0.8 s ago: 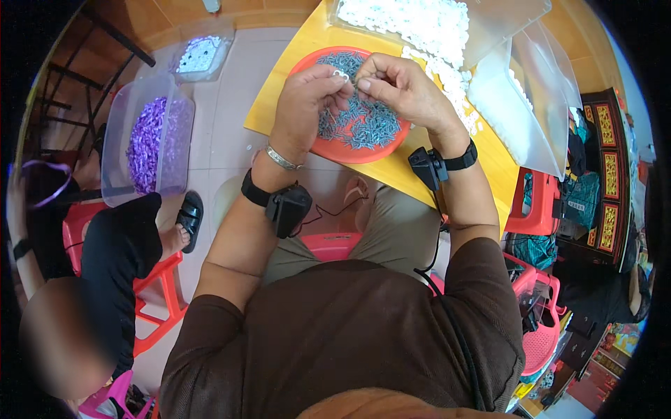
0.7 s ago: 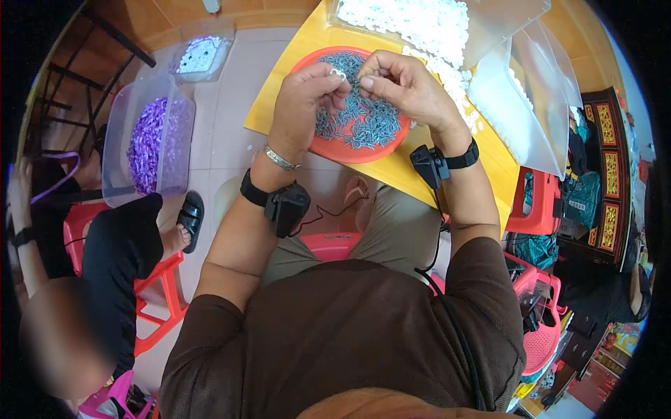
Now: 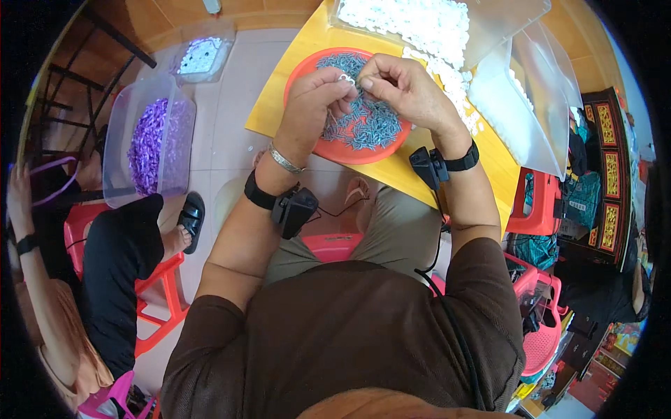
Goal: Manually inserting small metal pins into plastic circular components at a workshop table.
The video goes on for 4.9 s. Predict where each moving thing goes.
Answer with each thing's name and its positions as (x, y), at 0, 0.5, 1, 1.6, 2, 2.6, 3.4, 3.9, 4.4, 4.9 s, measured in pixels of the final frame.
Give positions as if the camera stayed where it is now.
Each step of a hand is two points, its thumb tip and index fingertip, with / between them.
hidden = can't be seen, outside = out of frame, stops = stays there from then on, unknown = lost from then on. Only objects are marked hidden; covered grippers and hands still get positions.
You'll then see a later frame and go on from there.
small white plastic component: (346, 79) (348, 83) (354, 84) (355, 88) (350, 89) (340, 82) (346, 84) (353, 87) stops
white round plastic cap with holes: hidden hidden hidden hidden hidden hidden (401, 64) (366, 79) stops
left hand: (345, 84)/(353, 96) (346, 87)/(349, 100) (351, 90)/(354, 102) (353, 93)/(354, 105) (352, 95)/(352, 107) (339, 87)/(340, 101) (343, 88)/(347, 102) (352, 91)/(355, 103) stops
right hand: (364, 84)/(366, 89) (370, 79)/(368, 81) (364, 84)/(363, 85) (364, 87)/(366, 88) (360, 89)/(364, 89) (438, 69)/(439, 67) (406, 63)/(399, 60) (374, 76)/(365, 70) stops

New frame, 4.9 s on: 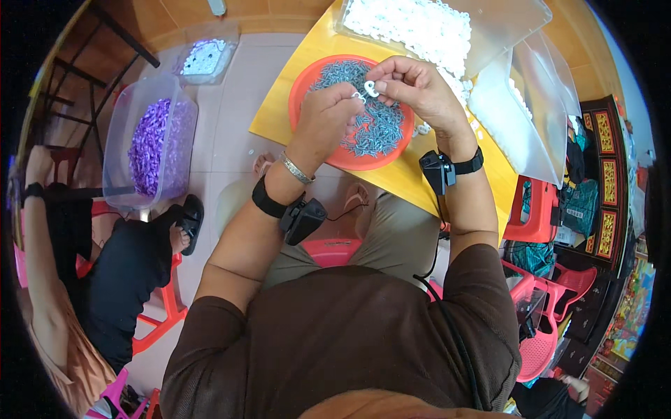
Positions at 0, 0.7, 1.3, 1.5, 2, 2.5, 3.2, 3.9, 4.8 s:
white round plastic cap with holes: (371, 88) (372, 88) (370, 90) (363, 94) (358, 85) (357, 88) (356, 95) (354, 88) hidden
left hand: (357, 102)/(360, 112) (356, 104)/(359, 114) (359, 103)/(361, 112) (359, 103)/(362, 111) (352, 92)/(360, 102) (350, 87)/(362, 99) (343, 90)/(359, 104) (340, 86)/(354, 95) (411, 100)/(406, 106)
right hand: (378, 86)/(368, 80) (379, 84)/(368, 78) (375, 88)/(366, 81) (370, 92)/(363, 86) (363, 102)/(354, 79) (359, 103)/(351, 79) (352, 102)/(349, 89) (350, 98)/(351, 84) (293, 238)/(286, 187)

